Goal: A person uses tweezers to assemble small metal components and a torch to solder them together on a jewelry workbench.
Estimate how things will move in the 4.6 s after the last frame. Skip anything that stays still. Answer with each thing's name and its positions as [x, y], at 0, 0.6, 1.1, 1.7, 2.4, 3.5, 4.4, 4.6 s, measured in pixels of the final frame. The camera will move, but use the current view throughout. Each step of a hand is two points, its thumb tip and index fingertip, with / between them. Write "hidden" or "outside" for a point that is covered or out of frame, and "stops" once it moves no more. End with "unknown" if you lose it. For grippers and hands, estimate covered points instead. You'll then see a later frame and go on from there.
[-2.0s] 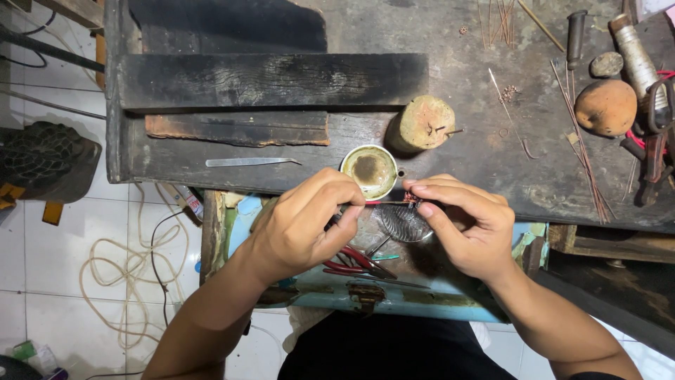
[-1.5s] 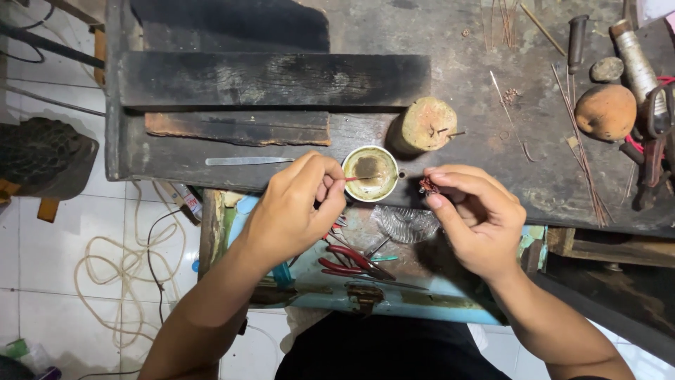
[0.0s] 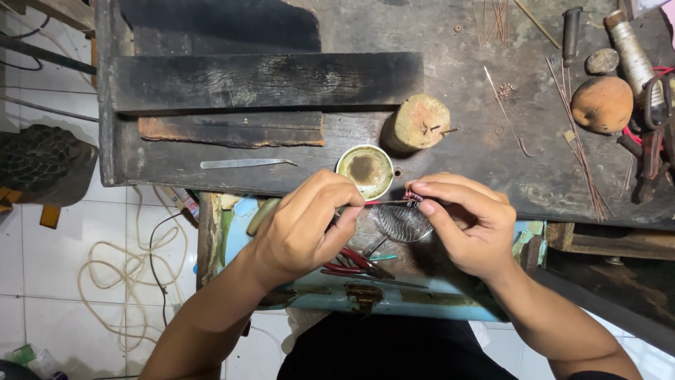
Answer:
thin red-handled applicator pick: [380, 203] [380, 204] [380, 204] [380, 206] [355, 179] [354, 179] [383, 205] [382, 205]
left hand: [358, 201]/[365, 199] [356, 204]/[366, 201] [357, 205]/[367, 202] [356, 204]/[366, 202] [341, 180]/[341, 180] [341, 182]/[343, 181] [366, 206]/[370, 206] [365, 203]/[369, 206]
right hand: [415, 200]/[413, 191] [416, 198]/[412, 191] [417, 199]/[412, 192] [419, 200]/[413, 192] [431, 195]/[431, 184] [429, 194]/[431, 181] [422, 198]/[426, 188] [418, 198]/[421, 190]

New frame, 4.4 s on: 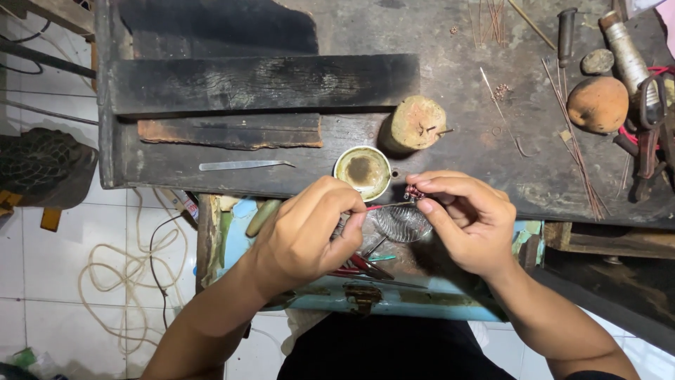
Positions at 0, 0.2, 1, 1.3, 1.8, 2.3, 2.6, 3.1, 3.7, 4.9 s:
thin red-handled applicator pick: [380, 206] [379, 206] [379, 205] [379, 205] [379, 207] [379, 208] [379, 208] [380, 209] [348, 180] [378, 210]
left hand: [363, 207]/[367, 207] [362, 204]/[366, 207] [363, 202]/[366, 205] [364, 204]/[368, 206] [363, 209]/[369, 208] [362, 211]/[369, 207] [364, 211]/[370, 207] [363, 211]/[369, 207] [331, 183]/[331, 184] [361, 211]/[362, 211]
right hand: [419, 200]/[422, 189] [415, 199]/[418, 191] [409, 202]/[412, 192] [410, 202]/[411, 192] [411, 201]/[409, 193] [410, 201]/[408, 195] [409, 201]/[408, 193] [410, 202]/[406, 195] [420, 197]/[418, 191] [407, 212]/[420, 201]

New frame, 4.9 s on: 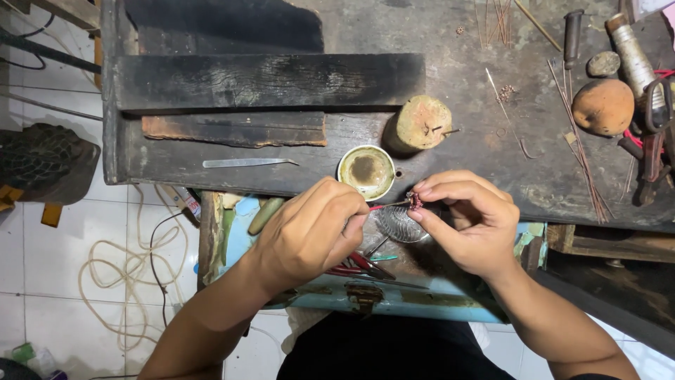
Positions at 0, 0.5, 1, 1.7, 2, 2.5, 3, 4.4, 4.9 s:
small copper flower ornament: [415, 199] [414, 200] [415, 199] [414, 193] [415, 196] [415, 197] [416, 196] [513, 145] [517, 137]
thin red-handled applicator pick: [382, 206] [381, 206] [379, 205] [353, 181] [358, 186] [378, 203] [362, 197] [355, 147] [353, 148]
left hand: [365, 207]/[366, 208] [362, 207]/[366, 208] [363, 206]/[364, 207] [342, 183]/[342, 183] [343, 185]/[344, 188] [362, 199]/[365, 202] [350, 195]/[352, 196] [333, 156]/[323, 139] [331, 157]/[322, 145]
right hand: [410, 209]/[423, 198] [410, 209]/[424, 200] [410, 210]/[423, 197] [414, 203]/[424, 188] [413, 203]/[423, 188] [411, 206]/[420, 193] [414, 206]/[425, 193] [503, 146]/[553, 129] [509, 143]/[560, 121]

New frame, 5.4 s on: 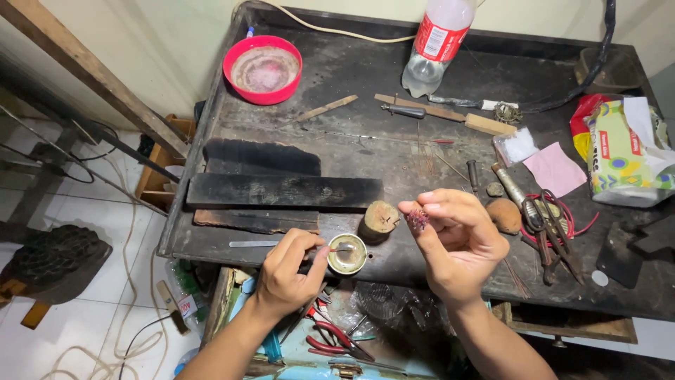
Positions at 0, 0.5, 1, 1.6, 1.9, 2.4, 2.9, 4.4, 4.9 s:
small copper flower ornament: [417, 221] [396, 206] [384, 205] [284, 183] [293, 188] [292, 189] [291, 191] [293, 184] [293, 184]
light blue tool drawer: [351, 325] [351, 325] [351, 325] [351, 325] [351, 325] [351, 325] [351, 325] [342, 318] [327, 290]
left hand: [324, 250]/[323, 243] [367, 233]/[358, 206] [380, 213]/[371, 199] [282, 193]/[278, 184] [290, 196]/[288, 190] [289, 197]/[288, 189] [292, 196]/[286, 191] [125, 209]/[103, 191] [192, 175]/[193, 164]
right hand: [416, 224]/[430, 211] [394, 219]/[404, 199] [392, 214]/[393, 200] [406, 283]/[404, 279] [402, 312]/[399, 315] [374, 326]/[371, 323] [366, 347]/[361, 340] [325, 358]/[325, 366] [331, 320]/[335, 314]

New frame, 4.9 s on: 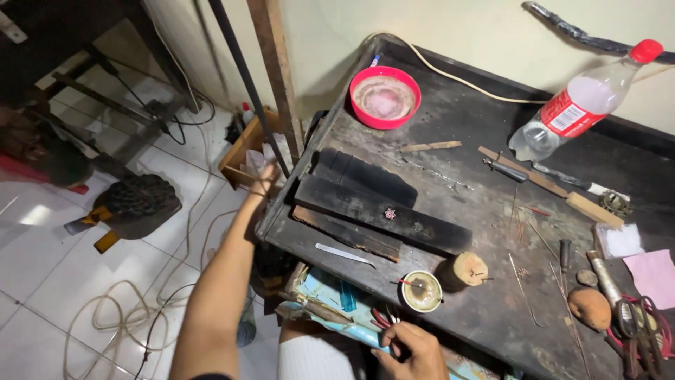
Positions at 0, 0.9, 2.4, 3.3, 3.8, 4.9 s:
light blue tool drawer: [388, 325] [411, 337] [415, 359] stops
gas soldering torch with hose: hidden [154, 238] [414, 312] [404, 324] [399, 309] [368, 310]
teal lighter: [347, 297] [347, 297] [346, 291] [400, 280] hidden hidden
left hand: [280, 168]/[282, 157] [176, 265]/[189, 256] [343, 300]/[339, 288] [395, 254]/[405, 288] [367, 320]/[352, 298] [358, 343]/[357, 330]
right hand: [380, 354]/[387, 350] [373, 342]/[380, 329] outside/[417, 327] outside/[406, 342] outside/[401, 326] outside

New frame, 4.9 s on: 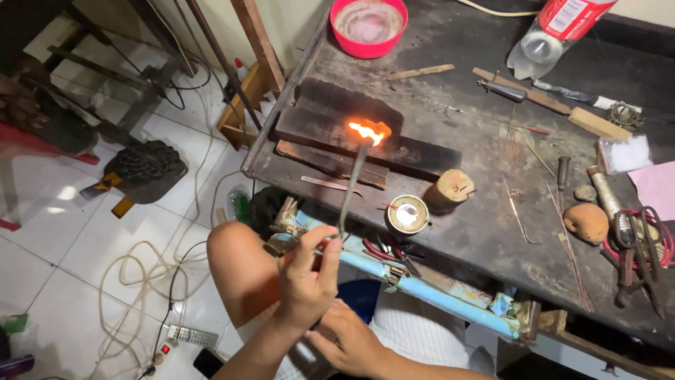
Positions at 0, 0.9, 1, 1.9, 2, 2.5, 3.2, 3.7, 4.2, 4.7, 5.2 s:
gas soldering torch with hose: [344, 214] [335, 211] [331, 209] [330, 202] [341, 210] [341, 215] stops
left hand: [338, 245]/[333, 231] [329, 245]/[325, 230] [326, 243]/[323, 227] [327, 238]/[322, 222] [337, 244]/[330, 228] [333, 247]/[332, 232] stops
right hand: [311, 337]/[305, 328] [307, 340]/[302, 317] [307, 341]/[305, 324] [307, 368]/[301, 308] [308, 367]/[300, 309] [309, 372]/[297, 316] [310, 368]/[300, 316] [346, 352]/[333, 299] [408, 284]/[400, 282] [403, 287]/[395, 284] [427, 348]/[434, 354]

